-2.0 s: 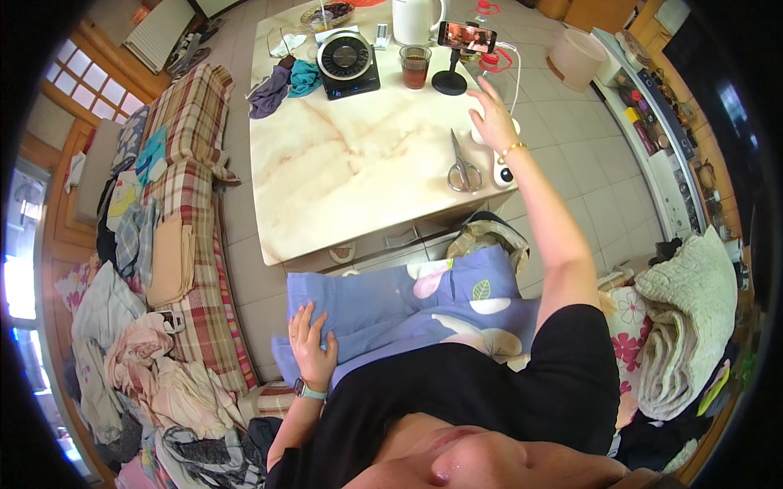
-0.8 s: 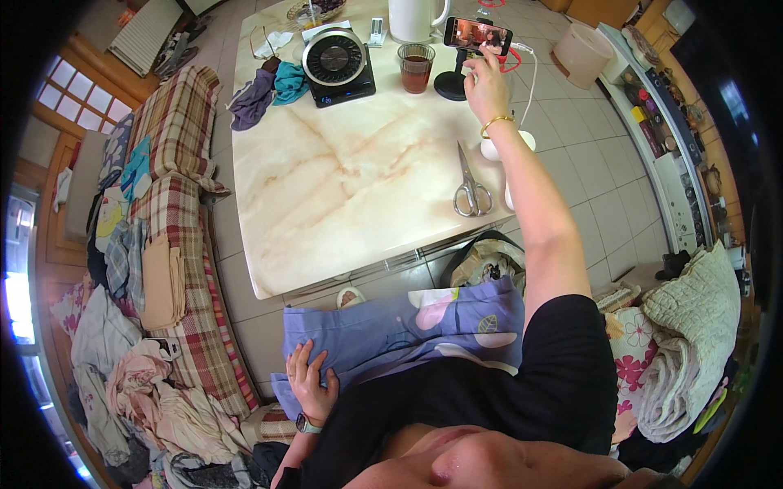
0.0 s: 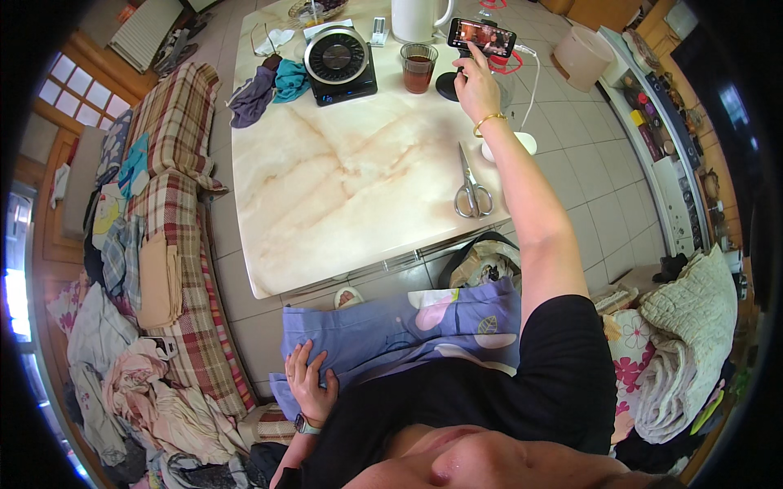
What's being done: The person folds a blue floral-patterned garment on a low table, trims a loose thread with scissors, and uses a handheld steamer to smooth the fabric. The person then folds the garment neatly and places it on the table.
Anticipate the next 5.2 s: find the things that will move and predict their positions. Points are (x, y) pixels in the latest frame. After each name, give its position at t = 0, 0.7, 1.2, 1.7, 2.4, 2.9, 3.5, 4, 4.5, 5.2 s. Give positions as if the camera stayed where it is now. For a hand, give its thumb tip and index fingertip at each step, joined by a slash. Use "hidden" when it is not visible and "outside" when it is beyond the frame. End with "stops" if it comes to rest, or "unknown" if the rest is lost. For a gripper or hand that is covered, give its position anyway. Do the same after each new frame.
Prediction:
blue floral fabric: (398, 330) (399, 330) (400, 329) (401, 329) (404, 345) (409, 348) (411, 343) (415, 379) (403, 360) (406, 384)
right hand: (460, 75)/(455, 67) (453, 73)/(448, 65) (454, 73)/(449, 65) (454, 76)/(449, 69) (476, 302)/(475, 294) (510, 296)/(515, 280) (530, 327)/(534, 323) (578, 365)/(583, 355) (549, 358)/(550, 343) (555, 413)/(558, 408)

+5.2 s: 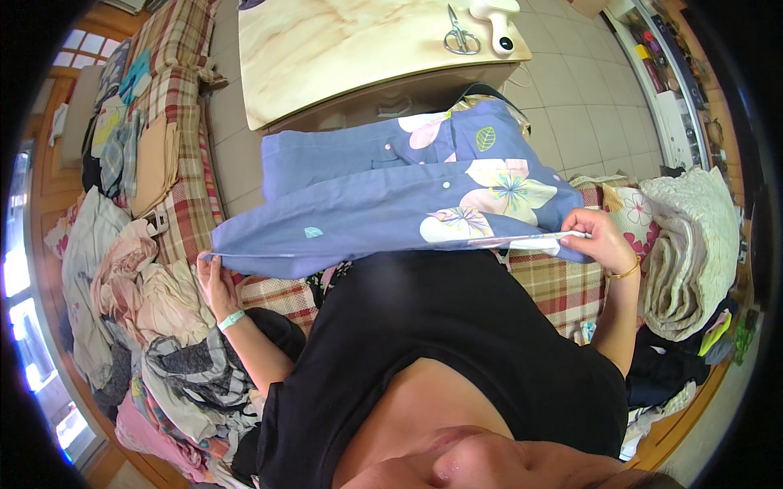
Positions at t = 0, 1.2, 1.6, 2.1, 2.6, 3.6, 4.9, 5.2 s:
blue floral fabric: (398, 196) (393, 203) (398, 190) (396, 189) (396, 183) (404, 192) (411, 195) (413, 191)
left hand: (216, 253)/(209, 245) (213, 292)/(218, 294) (240, 290)/(244, 295) (240, 252)/(241, 248) (263, 231)/(265, 222) (246, 209)/(245, 209) (252, 202)/(243, 191) (418, 156)/(418, 140)
right hand: (564, 243)/(567, 239) (553, 130)/(561, 130) (563, 92)/(569, 94) (562, 118)/(567, 107) (538, 204)/(528, 192) (555, 135)/(557, 130) (562, 156)/(560, 150) (504, 151)/(501, 142)

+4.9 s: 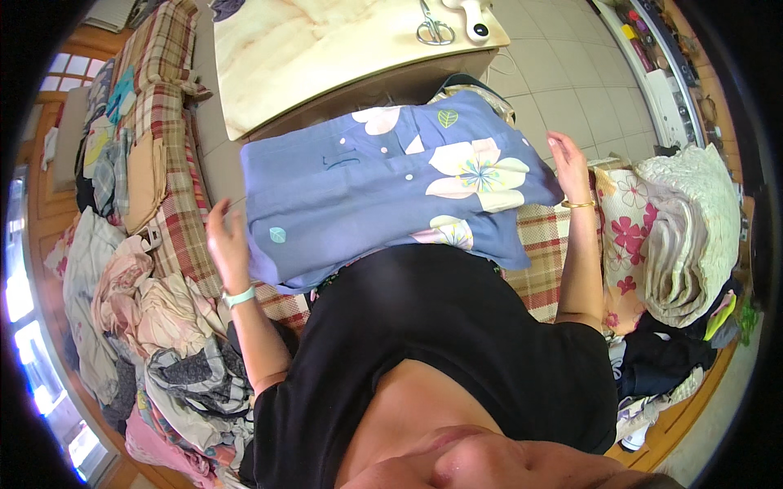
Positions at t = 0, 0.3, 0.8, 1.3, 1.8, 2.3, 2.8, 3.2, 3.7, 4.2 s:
blue floral fabric: (391, 193) (393, 188) (395, 196) (401, 192) (405, 189) (403, 192) (402, 199) (373, 173) (376, 167) (399, 188)
silver scissors: (432, 26) (432, 26) (432, 26) (432, 26) (432, 26) (432, 26) (432, 26) (431, 22) (442, 39) (519, 132)
left hand: (236, 211)/(227, 200) (395, 152)/(394, 137) (442, 156)/(437, 150) (464, 135)/(462, 132) (462, 131)/(458, 133) (454, 123)/(453, 126) (455, 139)/(449, 132) (458, 132)/(453, 131) (457, 129)/(452, 128) (450, 129)/(451, 129)
right hand: (549, 142)/(546, 136) (485, 140)/(482, 131) (482, 150)/(487, 145) (494, 135)/(495, 132) (495, 142)/(498, 137) (495, 145)/(498, 142) (479, 96)/(484, 91) (430, 36)/(441, 33) (445, 49)/(450, 43) (519, 134)/(502, 137)

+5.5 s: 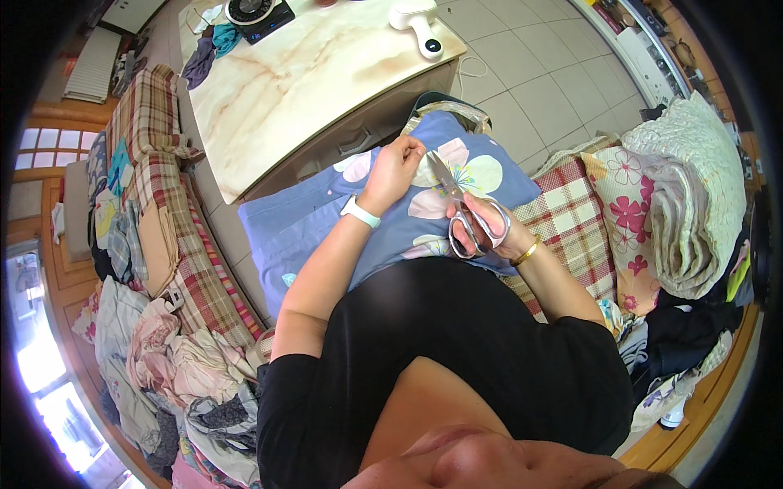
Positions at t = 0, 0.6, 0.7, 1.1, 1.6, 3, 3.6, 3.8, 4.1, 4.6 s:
blue floral fabric: (385, 220) (387, 219) (388, 219) (389, 218) (380, 226) (380, 226) (380, 226) (380, 226) (380, 226) (368, 208)
silver scissors: (459, 202) (455, 202) (456, 202) (454, 201) (480, 183) (489, 180) (490, 180) (488, 179) (491, 181) (499, 182)
left hand: (422, 149)/(420, 152) (420, 150)/(417, 151) (421, 150)/(416, 150) (420, 150)/(417, 152) (415, 120)/(415, 122) (420, 191)/(416, 183) (400, 164)/(398, 162) (413, 117)/(411, 116) (431, 109)/(426, 93) (443, 222)/(455, 200)
right hand: (467, 191)/(451, 216) (458, 193)/(444, 216) (456, 193)/(443, 216) (452, 197)/(443, 217) (477, 179)/(462, 195) (487, 181)/(476, 184) (486, 180)/(477, 184) (486, 180)/(477, 184) (487, 181)/(478, 185) (501, 178)/(490, 183)

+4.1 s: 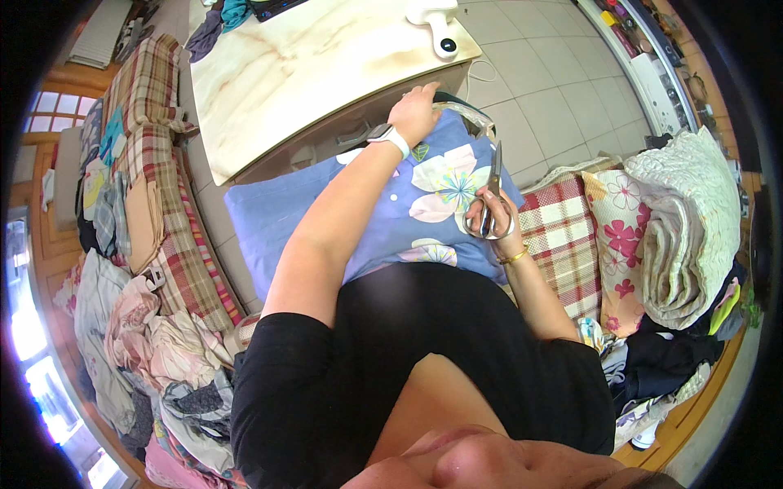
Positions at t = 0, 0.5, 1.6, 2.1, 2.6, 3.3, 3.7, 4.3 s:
blue floral fabric: (382, 220) (365, 206) (348, 231) (335, 243) (263, 235) (362, 236) (372, 227) (369, 225)
silver scissors: (493, 192) (500, 194) (545, 282) (545, 282) (545, 282) (545, 282) (545, 282) hidden
left hand: (438, 109)/(436, 92) (438, 227)/(453, 206) (333, 289)/(327, 280) (222, 288)/(221, 279) (44, 243)/(36, 241) (239, 352)/(229, 357) (221, 283)/(228, 276) (240, 231)/(245, 226)
right hand: (488, 191)/(477, 193) (502, 189)/(490, 192) (453, 202)/(450, 194) (533, 214)/(535, 203) unknown

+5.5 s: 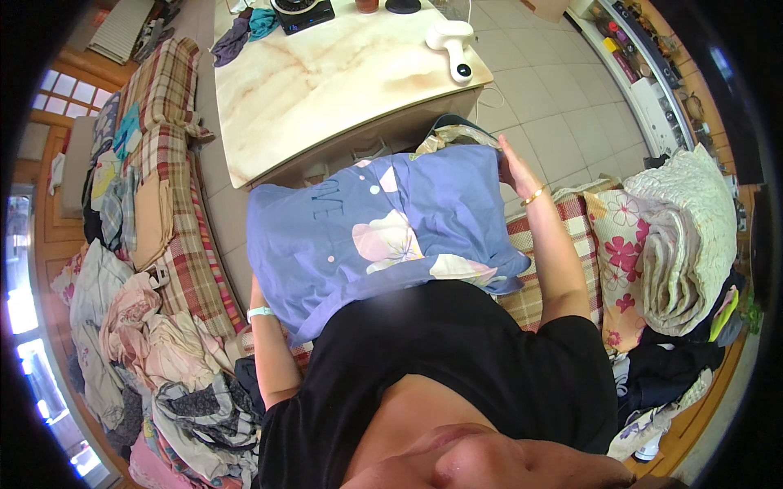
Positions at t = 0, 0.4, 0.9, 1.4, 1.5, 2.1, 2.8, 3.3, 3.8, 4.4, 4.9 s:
blue floral fabric: (385, 230) (376, 217) (319, 174) (307, 228) (304, 228) (329, 219) (344, 223) (348, 218) (326, 192) (272, 162) (255, 170)
left hand: (266, 260)/(270, 257) (220, 244)/(221, 237) (347, 243)/(337, 226) (241, 238)/(228, 201) (254, 242)/(237, 224) (286, 225)/(264, 210) (324, 206)/(312, 189) (320, 190)/(316, 185) (247, 125)/(244, 113) (56, 120)/(59, 107) (50, 148)/(50, 139)
right hand: (498, 138)/(484, 153) (486, 82)/(478, 78) (262, 176)/(249, 161) (282, 215)/(266, 212) (288, 194)/(272, 191) (310, 178)/(294, 178) (332, 200)/(336, 186) (337, 188)/(347, 179) (365, 189)/(391, 168) (429, 157)/(433, 141) (435, 109)/(436, 111)

